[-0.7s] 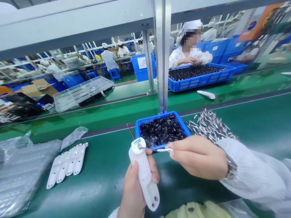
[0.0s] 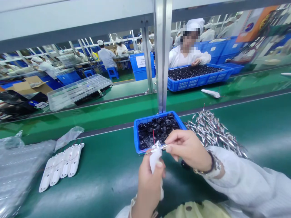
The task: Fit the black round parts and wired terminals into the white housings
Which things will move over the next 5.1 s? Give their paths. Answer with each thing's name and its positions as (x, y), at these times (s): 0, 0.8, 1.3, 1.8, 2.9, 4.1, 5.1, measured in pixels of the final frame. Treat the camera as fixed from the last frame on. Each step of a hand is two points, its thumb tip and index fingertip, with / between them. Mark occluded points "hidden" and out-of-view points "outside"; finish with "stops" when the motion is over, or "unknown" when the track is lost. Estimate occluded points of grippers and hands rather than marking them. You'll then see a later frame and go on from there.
white plastic housing: (156, 161) (151, 165) (145, 165) (153, 178) (165, 183) (201, 114) (186, 98)
wired metal terminal: (164, 147) (150, 145) (146, 146) (151, 152) hidden hidden hidden
black round cap: hidden hidden (155, 127) (166, 140) (160, 156) hidden hidden
left hand: (160, 161)/(163, 160) (148, 154)/(156, 151) (143, 155)/(152, 151) (148, 163)/(158, 159) (159, 173)/(168, 172) (173, 151)/(169, 137) (132, 165)/(131, 163)
right hand: (163, 149)/(166, 148) (159, 122)/(155, 122) (157, 127)/(152, 125) (168, 147)/(157, 139) (159, 159)/(160, 154) (214, 120)/(213, 117) (196, 116)/(193, 118)

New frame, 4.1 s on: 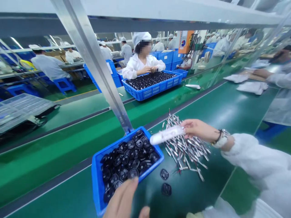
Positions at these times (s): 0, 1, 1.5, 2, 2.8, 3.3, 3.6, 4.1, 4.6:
white plastic housing: (167, 134) (149, 119) stops
wired metal terminal: hidden hidden hidden (156, 148) outside (121, 217) (120, 210) (119, 201) (119, 197)
left hand: (147, 203)/(140, 180) outside outside outside outside outside outside outside outside/(128, 216)
right hand: (181, 132)/(179, 128) (166, 127)/(164, 129) unknown

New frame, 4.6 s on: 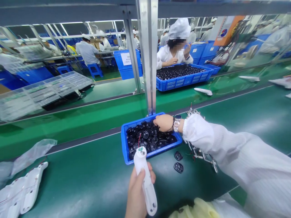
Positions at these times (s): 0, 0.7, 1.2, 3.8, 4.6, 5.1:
white plastic housing: (146, 180) (151, 191) (157, 198) (184, 100) stops
white plastic housing: (33, 188) (33, 188) (33, 188) (33, 188) (100, 171) (99, 174)
white plastic housing: (17, 197) (17, 197) (17, 197) (17, 197) (81, 185) (85, 188)
white plastic housing: (4, 203) (4, 203) (4, 203) (4, 203) outside (70, 200)
wired metal terminal: (143, 153) (148, 158) hidden hidden hidden hidden
left hand: (144, 166)/(150, 167) (148, 177)/(157, 176) (159, 177)/(166, 180) (56, 187)/(38, 189) (105, 173)/(88, 166) (109, 176)/(103, 171)
right hand: (160, 127)/(157, 127) (158, 153)/(158, 151) (161, 156)/(159, 158) unknown

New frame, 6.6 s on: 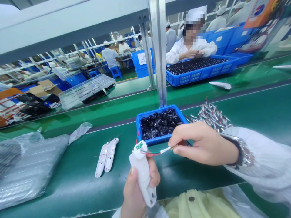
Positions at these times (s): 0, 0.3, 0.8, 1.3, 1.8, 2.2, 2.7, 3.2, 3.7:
white plastic housing: (143, 173) (146, 173) (145, 176) (151, 173) (154, 171) (150, 164) (148, 163) (154, 168) (158, 177)
wired metal terminal: (165, 150) (164, 139) (161, 149) (159, 147) (151, 149) (150, 146) (147, 142) (152, 142) hidden
black round cap: hidden hidden hidden hidden hidden hidden (164, 122) (164, 137) (160, 144)
left hand: (134, 167)/(151, 157) (139, 166)/(152, 155) (135, 163)/(154, 158) (142, 163)/(161, 162) (148, 159)/(163, 162) (146, 155)/(158, 153) (143, 153)/(155, 150) (148, 155)/(162, 153) (153, 160)/(168, 158)
right hand: (175, 148)/(172, 151) (172, 138)/(171, 140) (171, 148)/(171, 154) (169, 149)/(163, 154) (161, 154)/(149, 142) (169, 119)/(166, 117) (166, 122)/(159, 121) (166, 139)/(157, 140) (163, 144)/(155, 143)

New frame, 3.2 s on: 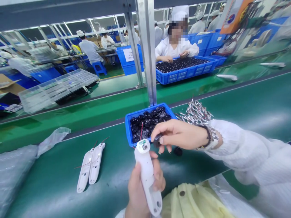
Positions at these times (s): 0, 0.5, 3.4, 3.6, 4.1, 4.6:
white plastic housing: (148, 177) (158, 192) (179, 83) stops
white plastic housing: (96, 163) (96, 163) (96, 163) (96, 163) (109, 154) (137, 168)
wired metal terminal: hidden hidden hidden hidden (186, 104) (160, 141)
black round cap: (158, 140) (154, 149) hidden hidden hidden hidden
left hand: (140, 162)/(156, 158) (147, 167)/(163, 163) unknown
right hand: (160, 142)/(151, 144) (158, 148)/(149, 148) (176, 113)/(178, 114) (178, 113)/(178, 114) (191, 106)/(189, 106) (175, 144)/(170, 151)

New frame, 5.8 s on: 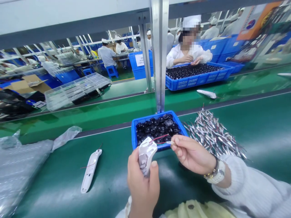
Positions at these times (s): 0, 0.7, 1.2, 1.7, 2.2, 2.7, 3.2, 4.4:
white plastic housing: (146, 156) (149, 157) (154, 167) (158, 177) (148, 169) (147, 169) (148, 171) (153, 178)
wired metal terminal: (169, 142) (167, 143) (166, 147) (154, 149) (145, 147) (144, 147) (146, 148) hidden
black round cap: hidden hidden hidden hidden hidden hidden (156, 138) (160, 150)
right hand: (173, 141)/(174, 142) (171, 144)/(172, 142) (168, 151)/(169, 149) (158, 150)/(152, 150) (154, 134)/(148, 130) (156, 130)/(154, 129) (156, 139)/(153, 136) (159, 152)/(157, 146)

